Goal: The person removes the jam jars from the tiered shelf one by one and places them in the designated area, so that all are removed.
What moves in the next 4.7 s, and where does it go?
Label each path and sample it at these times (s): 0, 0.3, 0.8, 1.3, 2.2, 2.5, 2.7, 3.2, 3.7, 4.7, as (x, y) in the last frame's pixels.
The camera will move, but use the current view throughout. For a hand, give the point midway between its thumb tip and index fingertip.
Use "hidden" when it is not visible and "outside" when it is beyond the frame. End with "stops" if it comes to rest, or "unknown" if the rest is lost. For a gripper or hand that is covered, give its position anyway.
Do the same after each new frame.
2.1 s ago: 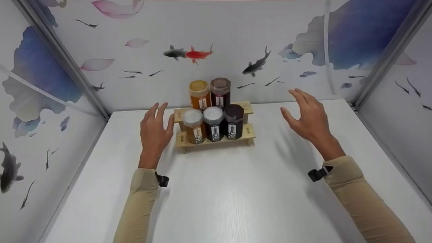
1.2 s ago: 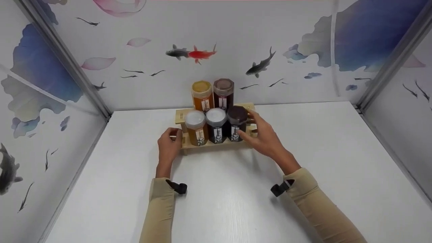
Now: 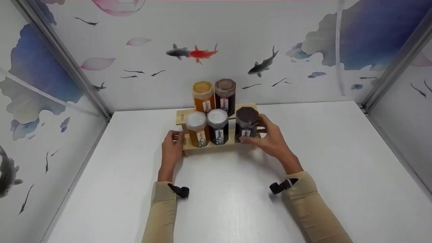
dark jam jar with dark purple lid: (246, 124) (268, 119) (274, 122) (267, 112) stops
dark jam jar with white lid: (218, 126) (218, 126) (218, 126) (218, 126) (218, 126) (218, 126) (218, 126) (218, 126) (222, 128) (275, 124)
right hand: (249, 128) (269, 122) (276, 126) (270, 117) (273, 111) (263, 111) (243, 119) (223, 128) (226, 129) (279, 126)

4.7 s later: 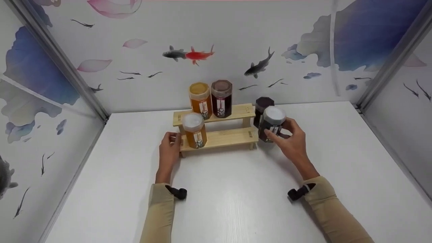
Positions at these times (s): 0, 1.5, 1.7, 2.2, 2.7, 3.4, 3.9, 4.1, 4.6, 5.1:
dark jam jar with white lid: (271, 124) (283, 112) stops
amber jam jar with white lid: (195, 131) (195, 131) (195, 131) (195, 131) (195, 131) (195, 130) (195, 130) (196, 131) (212, 141) (253, 123)
right hand: (275, 127) (286, 115) (285, 116) (289, 111) (250, 120) (202, 135) (200, 135) (200, 136) (217, 145) (256, 129)

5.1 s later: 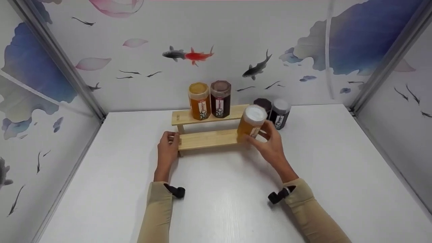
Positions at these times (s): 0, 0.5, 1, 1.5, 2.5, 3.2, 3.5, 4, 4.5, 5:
amber jam jar with white lid: (251, 124) (296, 120) (301, 125) (299, 117) stops
dark red jam jar with pinkish-brown lid: (220, 99) (220, 99) (220, 99) (220, 99) (220, 99) (220, 99) (220, 99) (221, 99) (224, 101) (239, 110)
right hand: (254, 129) (297, 125) (302, 130) (299, 123) (299, 122) (274, 104) (242, 105) (224, 103) (227, 107) (240, 115)

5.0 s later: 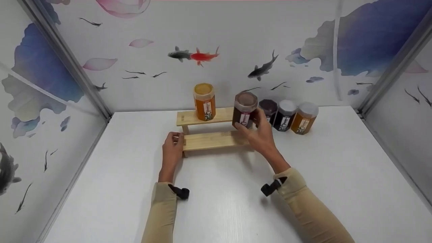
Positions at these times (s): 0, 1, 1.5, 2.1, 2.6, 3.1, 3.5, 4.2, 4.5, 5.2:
dark red jam jar with pinkish-brown lid: (244, 111) (276, 125) stops
right hand: (246, 116) (277, 130) (277, 135) (280, 135) (280, 131) (275, 121) (237, 120) (215, 109) (210, 106) (213, 113)

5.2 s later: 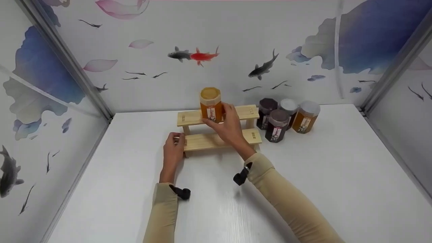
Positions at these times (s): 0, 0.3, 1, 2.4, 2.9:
orange jam jar with yellow lid: (211, 105) (219, 110) (280, 108) (300, 131) (299, 131)
right hand: (213, 112) (220, 116) (277, 114) (300, 134) (302, 140)

